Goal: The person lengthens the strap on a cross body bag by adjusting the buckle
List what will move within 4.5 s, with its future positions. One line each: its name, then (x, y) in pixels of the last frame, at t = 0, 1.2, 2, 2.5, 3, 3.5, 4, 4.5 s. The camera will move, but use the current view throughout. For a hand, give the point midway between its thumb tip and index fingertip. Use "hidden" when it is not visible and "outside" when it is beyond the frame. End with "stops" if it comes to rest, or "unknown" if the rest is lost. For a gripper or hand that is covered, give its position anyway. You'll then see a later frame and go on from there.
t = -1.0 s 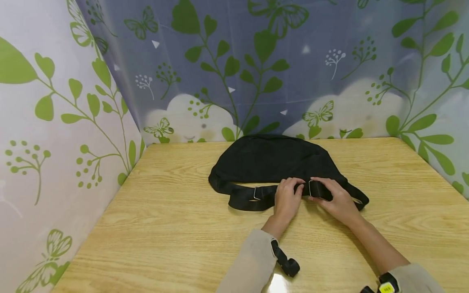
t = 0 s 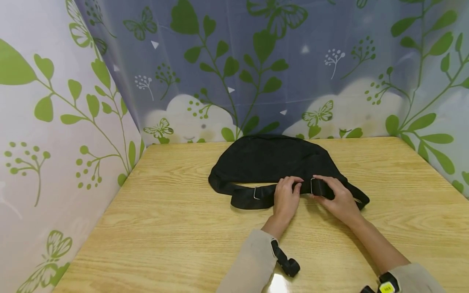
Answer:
left hand: (299, 180) (301, 180) (307, 188) stops

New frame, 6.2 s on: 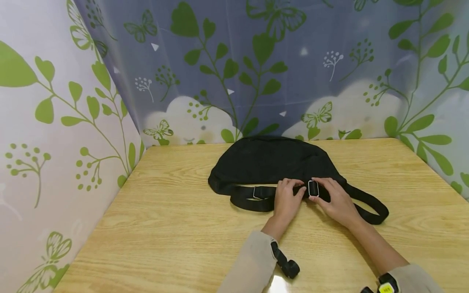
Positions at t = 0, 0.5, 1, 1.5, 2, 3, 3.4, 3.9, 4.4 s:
left hand: (301, 184) (302, 182) (299, 182) (298, 181) (300, 180) (298, 182) (299, 180) (304, 187) (310, 189)

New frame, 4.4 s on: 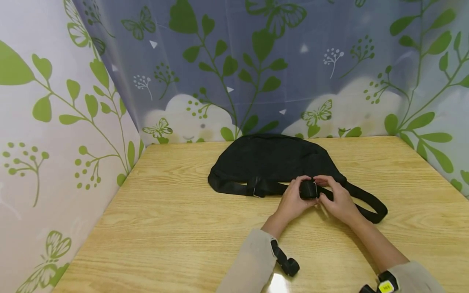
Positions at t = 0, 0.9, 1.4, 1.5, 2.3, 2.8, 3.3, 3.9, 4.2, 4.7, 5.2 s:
left hand: (310, 187) (306, 187) (305, 187) (305, 187) (306, 187) (307, 188) (306, 188) (302, 186) (301, 185) (299, 182) (296, 181)

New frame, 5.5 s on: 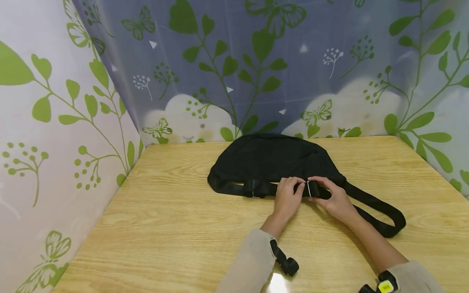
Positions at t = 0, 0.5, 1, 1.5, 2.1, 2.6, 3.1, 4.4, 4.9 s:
left hand: (301, 181) (299, 180) (299, 180) (301, 181) (300, 181) (298, 180) (296, 179) (303, 186) (309, 188)

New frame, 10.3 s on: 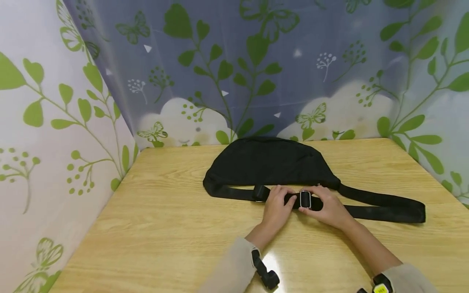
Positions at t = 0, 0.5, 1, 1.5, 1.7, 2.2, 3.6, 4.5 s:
left hand: (293, 192) (241, 179) (227, 181) (235, 192) (231, 208) (230, 214) (302, 229) (304, 260)
right hand: (297, 197) (291, 207) (278, 231) (276, 237) (279, 232) (281, 229) (300, 205) (322, 175)

